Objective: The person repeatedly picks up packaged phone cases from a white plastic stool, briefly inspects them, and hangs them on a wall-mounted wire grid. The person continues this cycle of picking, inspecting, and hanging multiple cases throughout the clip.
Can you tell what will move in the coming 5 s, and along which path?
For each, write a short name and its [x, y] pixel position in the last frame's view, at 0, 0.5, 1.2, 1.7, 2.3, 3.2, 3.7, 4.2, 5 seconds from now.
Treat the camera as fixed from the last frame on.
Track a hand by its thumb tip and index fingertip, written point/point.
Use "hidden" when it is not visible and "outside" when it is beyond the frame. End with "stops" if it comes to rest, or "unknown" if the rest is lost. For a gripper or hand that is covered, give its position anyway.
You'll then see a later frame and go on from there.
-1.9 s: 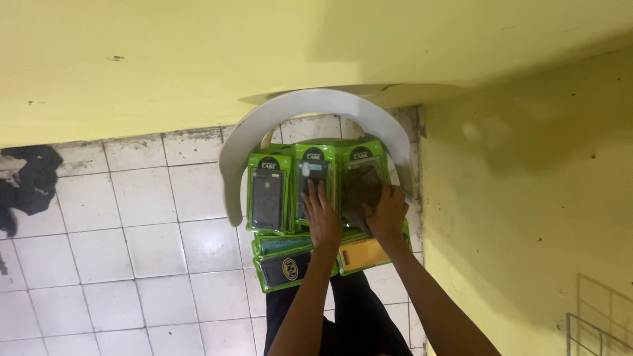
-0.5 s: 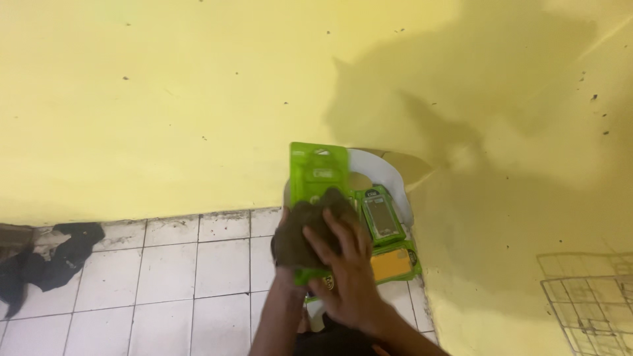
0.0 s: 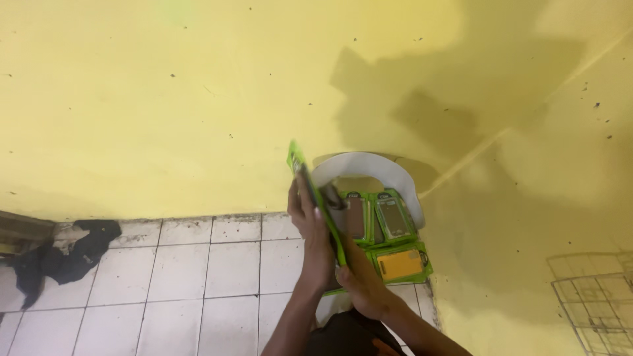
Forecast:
dark brown wiping cloth: [333, 201] [349, 287] [306, 174] [313, 228] [371, 232] [373, 227] stops
black phone case in green pack with blue label: [316, 203] [312, 212] [320, 221] [304, 216] [336, 239] [322, 253] outside outside outside
left hand: [314, 209]/[300, 177] [301, 212]/[290, 191] [290, 201]/[321, 184] [285, 198]/[307, 189] [324, 228]/[325, 226] [299, 245]/[306, 238] outside outside outside
right hand: [342, 267]/[330, 222] [360, 240]/[345, 239] [305, 200]/[301, 162] [313, 268]/[312, 223] [379, 221]/[381, 215] [330, 220]/[326, 216] [126, 338]/[128, 329] outside outside

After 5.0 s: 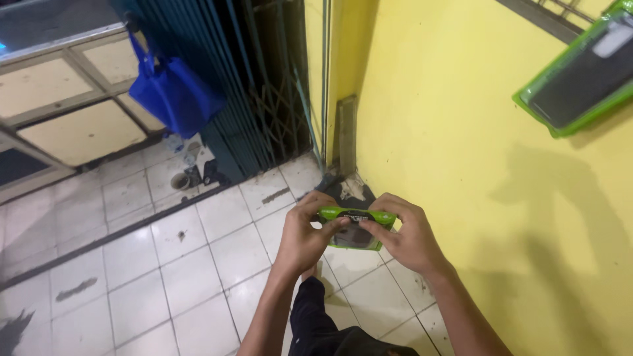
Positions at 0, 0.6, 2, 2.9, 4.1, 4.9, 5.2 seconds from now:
black phone case in green pack with blue label: [354, 227] [394, 98] [510, 22] hidden hidden hidden hidden
left hand: [346, 221]/[341, 214] [390, 82]/[398, 47] [491, 36]/outside outside outside outside outside
right hand: [362, 224]/[368, 220] [421, 96]/[447, 75] [455, 90]/[493, 63] outside outside outside outside

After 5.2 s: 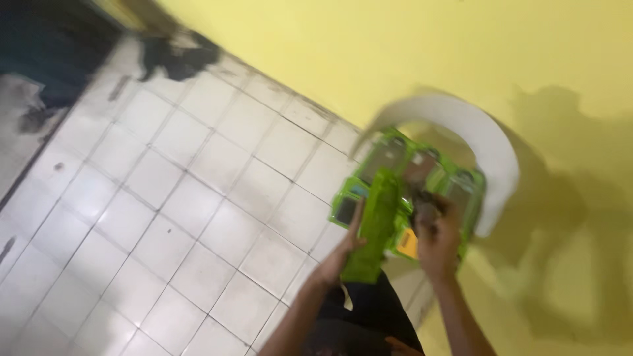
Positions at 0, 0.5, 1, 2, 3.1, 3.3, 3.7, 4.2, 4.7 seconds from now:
dark brown wiping cloth: [425, 210] [243, 248] [251, 222] [249, 254] [348, 297] [385, 240] [397, 224] [387, 224] [387, 224]
dark grey phone case in green pack: [374, 225] [222, 256] [155, 305] [253, 245] [299, 236] [310, 238] [330, 257] [281, 263] [136, 276]
left hand: [369, 244]/[360, 197] [206, 297]/[184, 259] [124, 348]/[108, 317] [213, 266]/[239, 239] [267, 222]/[264, 215] [290, 225]/[292, 221] [315, 245]/[315, 239] [256, 256]/[256, 240] [109, 284]/[104, 277]
right hand: [421, 217]/[426, 204] [217, 310]/[213, 283] [219, 269]/[225, 262] [244, 300]/[216, 274] [343, 283]/[349, 270] [392, 235]/[395, 227] [403, 229]/[416, 216] [285, 244]/[289, 236] [126, 275]/[119, 267]

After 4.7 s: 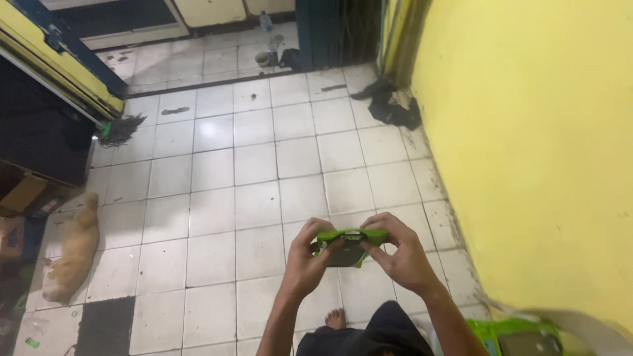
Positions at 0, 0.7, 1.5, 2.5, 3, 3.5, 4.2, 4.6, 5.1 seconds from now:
dark grey phone case in green pack: [348, 247] [347, 60] outside outside outside hidden hidden hidden hidden
left hand: [340, 242]/[338, 234] [340, 54]/[338, 51] outside outside [428, 89]/[440, 93] [479, 184]/[491, 192] outside outside outside
right hand: [363, 246]/[364, 237] [355, 60]/[357, 54] outside outside [424, 192]/[432, 201] [461, 314]/[472, 326] outside outside outside

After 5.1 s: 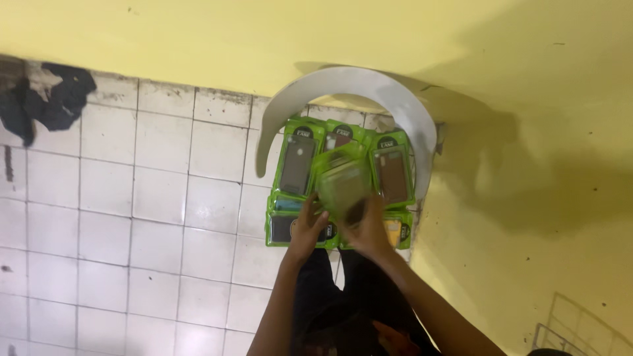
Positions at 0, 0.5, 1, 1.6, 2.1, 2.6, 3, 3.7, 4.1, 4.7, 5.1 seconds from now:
dark brown wiping cloth: [358, 185] [361, 183] [179, 261] [161, 271] outside [174, 313] [179, 307] outside [272, 304] [302, 211] [298, 223]
clear phone case in green pack: [345, 188] [263, 235] [219, 261] [170, 275] [196, 294] [143, 262] [141, 257] [230, 267] [241, 259] [257, 276] [232, 288]
left hand: [325, 214]/[316, 196] [238, 256]/[246, 241] [171, 299]/[190, 265] [89, 324]/[118, 290] [102, 347]/[135, 297] [64, 346]/outside [81, 316]/[72, 284] [179, 296]/[211, 278] [197, 280]/[223, 255] [207, 300]/[229, 280] [167, 328]/[188, 304]
right hand: [341, 223]/[364, 198] [362, 191]/[384, 185] [184, 288]/[168, 263] [149, 298]/[162, 265] outside [156, 328]/[165, 302] [167, 304]/[176, 278] outside/[181, 353] [292, 320]/[278, 295] [311, 218]/[329, 199] [180, 295]/[184, 287]

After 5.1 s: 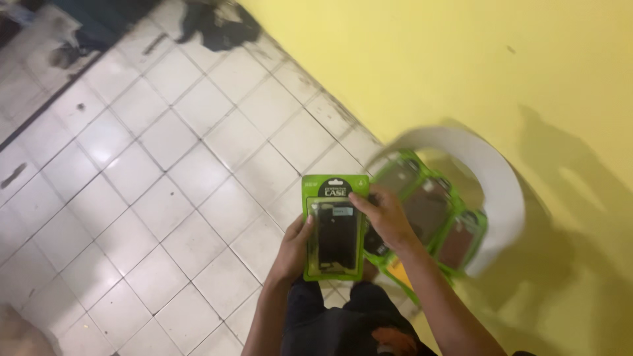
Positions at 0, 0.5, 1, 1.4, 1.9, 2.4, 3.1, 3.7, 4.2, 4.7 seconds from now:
clear phone case in green pack: [335, 228] [259, 154] [235, 54] outside outside outside outside hidden hidden hidden
dark grey phone case in green pack: [397, 176] [397, 176] [397, 176] [397, 176] [397, 176] [397, 176] [397, 176] [397, 176] [397, 176] [437, 177]
left hand: [310, 217]/[325, 212] [201, 138]/[203, 132] outside outside outside outside outside [360, 145]/[369, 146] [400, 204]/[410, 173] [408, 211]/[400, 174]
right hand: [356, 196]/[348, 195] [232, 125]/[236, 126] outside outside outside outside [332, 29]/[348, 23] [360, 217]/[369, 219] [425, 234]/[435, 237] [429, 231]/[455, 231]

